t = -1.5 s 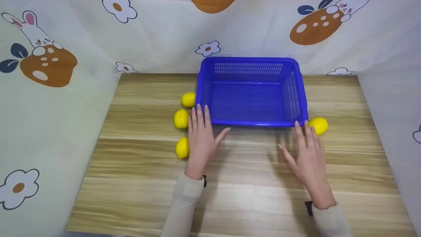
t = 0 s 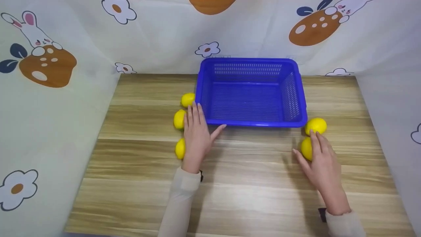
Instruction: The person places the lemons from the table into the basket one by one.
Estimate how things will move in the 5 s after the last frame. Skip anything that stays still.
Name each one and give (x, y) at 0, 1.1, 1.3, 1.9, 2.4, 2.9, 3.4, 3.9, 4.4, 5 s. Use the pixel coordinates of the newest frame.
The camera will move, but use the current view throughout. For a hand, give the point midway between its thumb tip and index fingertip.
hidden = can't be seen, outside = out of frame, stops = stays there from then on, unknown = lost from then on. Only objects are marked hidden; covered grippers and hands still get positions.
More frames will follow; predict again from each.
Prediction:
yellow lemon: (310, 149) (310, 149) (310, 149) (310, 149) (309, 149) (310, 149) (311, 146) (313, 141) (312, 134) (307, 124)
right hand: (301, 143) (304, 146) (304, 146) (303, 146) (304, 148) (305, 148) (307, 146) (309, 141) (308, 133) (301, 123)

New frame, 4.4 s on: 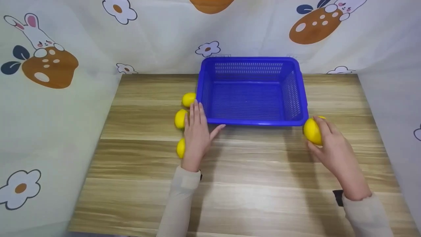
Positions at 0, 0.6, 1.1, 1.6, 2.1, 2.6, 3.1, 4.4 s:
yellow lemon: (313, 132) (308, 122) (305, 114) (303, 108) (298, 103) (294, 97) (290, 93) (275, 84)
right hand: (309, 131) (302, 122) (299, 114) (296, 108) (291, 103) (288, 97) (284, 93) (270, 86)

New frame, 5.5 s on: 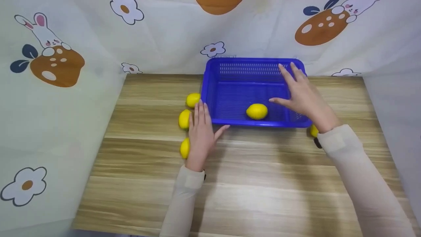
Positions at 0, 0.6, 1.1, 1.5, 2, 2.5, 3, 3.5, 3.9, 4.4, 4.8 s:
right hand: (272, 84) (274, 87) (278, 90) unknown

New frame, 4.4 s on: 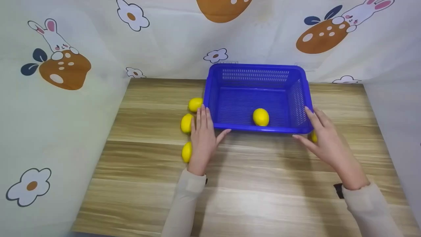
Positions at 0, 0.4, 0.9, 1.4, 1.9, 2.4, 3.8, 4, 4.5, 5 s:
right hand: (297, 124) (301, 128) (310, 130) (315, 130) (317, 129) (316, 129) (312, 133) stops

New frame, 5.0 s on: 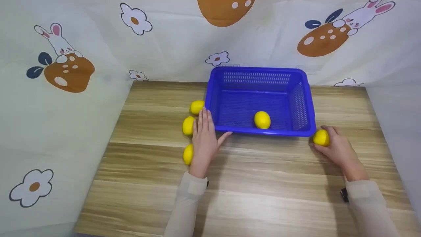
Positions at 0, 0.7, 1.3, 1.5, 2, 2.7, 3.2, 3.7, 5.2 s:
yellow lemon: (322, 138) (324, 137) (325, 134) (326, 133) (331, 129) (332, 123) (329, 116) (327, 111) (312, 95)
right hand: (315, 137) (316, 137) (319, 134) (320, 133) (324, 129) (325, 123) (322, 116) (319, 111) (304, 97)

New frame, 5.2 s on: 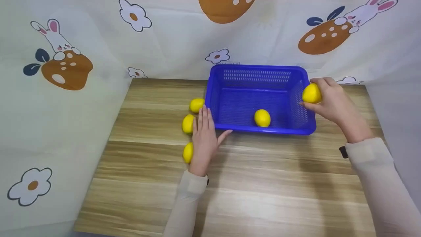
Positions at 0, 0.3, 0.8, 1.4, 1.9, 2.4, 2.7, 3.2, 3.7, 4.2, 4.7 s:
yellow lemon: (312, 93) (308, 91) (297, 91) (293, 91) (285, 97) stops
right hand: (304, 95) (299, 92) (290, 92) (286, 92) (287, 90) (288, 93) (289, 95) (291, 98) (293, 103) (296, 107) (299, 112)

